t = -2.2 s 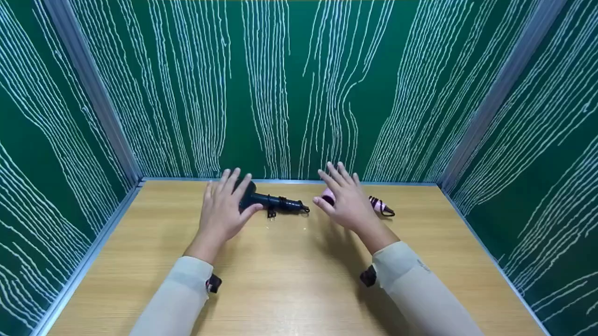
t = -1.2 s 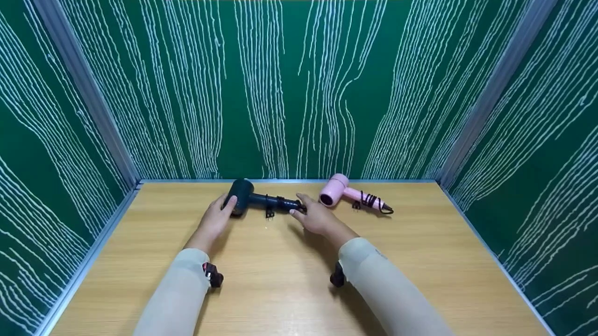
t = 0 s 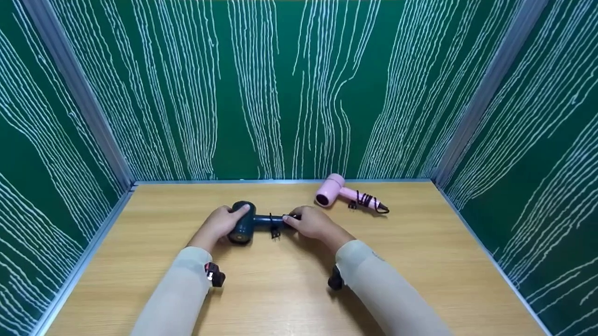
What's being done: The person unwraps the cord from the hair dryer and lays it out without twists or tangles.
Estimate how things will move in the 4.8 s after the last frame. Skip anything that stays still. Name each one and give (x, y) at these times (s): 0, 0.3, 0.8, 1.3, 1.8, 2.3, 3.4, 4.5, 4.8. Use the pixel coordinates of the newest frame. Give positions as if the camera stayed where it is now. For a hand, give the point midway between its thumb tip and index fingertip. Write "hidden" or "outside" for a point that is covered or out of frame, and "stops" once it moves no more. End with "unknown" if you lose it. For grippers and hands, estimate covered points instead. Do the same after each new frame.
dark teal hair dryer with black cord: (263, 221) (265, 224) (268, 224) (270, 218) (274, 214) (282, 215) (284, 216) (270, 205) (268, 201)
left hand: (252, 207) (257, 211) (258, 210) (264, 210) (269, 205) (276, 205) (276, 205) (262, 198) (259, 195)
right hand: (298, 216) (295, 216) (287, 215) (287, 209) (289, 204) (295, 203) (294, 182) (295, 184) (295, 193)

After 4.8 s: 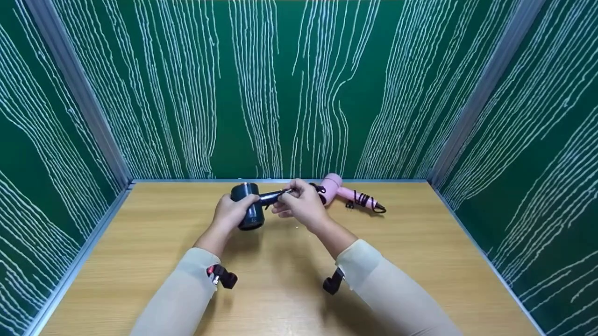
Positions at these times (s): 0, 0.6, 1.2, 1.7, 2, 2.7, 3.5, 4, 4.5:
dark teal hair dryer with black cord: (267, 199) (268, 195) (273, 196) (278, 204) (279, 209) (274, 217) (270, 208) (267, 200) (266, 198)
left hand: (257, 194) (256, 191) (263, 191) (266, 194) (269, 197) (265, 203) (260, 199) (256, 194) (253, 192)
right hand: (294, 192) (297, 206) (301, 210) (314, 213) (318, 207) (322, 195) (318, 190) (312, 198) (311, 207)

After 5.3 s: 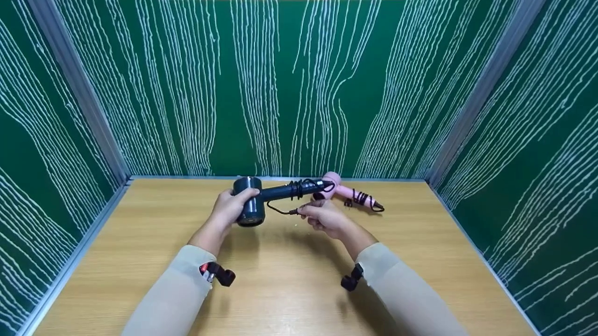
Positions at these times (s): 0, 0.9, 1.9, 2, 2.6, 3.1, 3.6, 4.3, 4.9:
dark teal hair dryer with black cord: (272, 194) (278, 203) (274, 211) (273, 212) (270, 212) (267, 205) (265, 201) (266, 197) (267, 195)
right hand: (313, 211) (328, 206) (327, 187) (326, 185) (321, 175) (315, 177) (312, 185) (314, 200) (315, 206)

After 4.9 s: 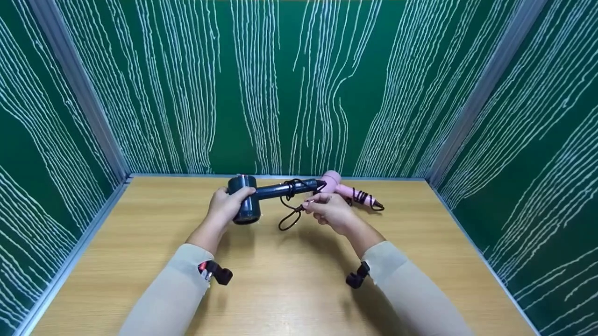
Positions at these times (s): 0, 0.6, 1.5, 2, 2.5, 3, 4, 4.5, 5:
dark teal hair dryer with black cord: (267, 193) (270, 196) (273, 206) (272, 210) (269, 211) (265, 208) (260, 196) stops
left hand: (254, 186) (258, 188) (261, 195) (263, 197) (259, 198) (256, 197) (247, 188) stops
right hand: (316, 204) (316, 207) (324, 199) (326, 191) (331, 181) (332, 175) (323, 178) (321, 187) (319, 197)

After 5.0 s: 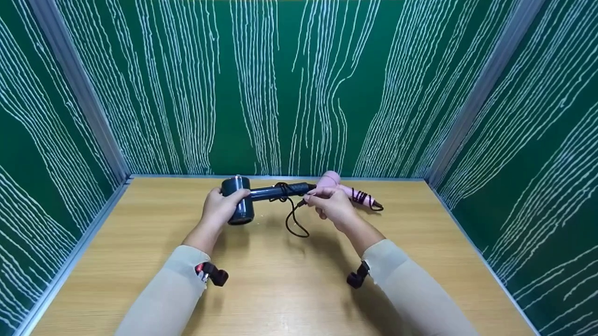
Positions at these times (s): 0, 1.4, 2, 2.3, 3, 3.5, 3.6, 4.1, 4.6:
dark teal hair dryer with black cord: (262, 194) (271, 196) (276, 210) (275, 214) (270, 215) (264, 205) (263, 204) (260, 198) (258, 193)
left hand: (248, 187) (258, 188) (265, 198) (265, 199) (260, 200) (254, 195) (253, 194) (247, 191) (243, 188)
right hand: (318, 197) (327, 200) (330, 194) (330, 190) (333, 181) (331, 177) (328, 175) (319, 175) (318, 181)

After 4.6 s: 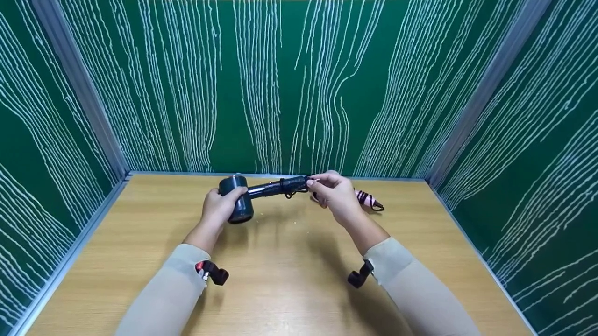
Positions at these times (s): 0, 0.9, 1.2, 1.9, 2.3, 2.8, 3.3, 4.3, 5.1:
dark teal hair dryer with black cord: (260, 191) (258, 187) (261, 185) (267, 188) (272, 195) (275, 204) (271, 208) (262, 209) (255, 198)
left hand: (244, 186) (244, 183) (248, 183) (253, 185) (260, 187) (261, 192) (261, 195) (252, 196) (240, 189)
right hand: (320, 180) (321, 198) (322, 199) (326, 202) (326, 203) (331, 196) (334, 185) (336, 175) (335, 173)

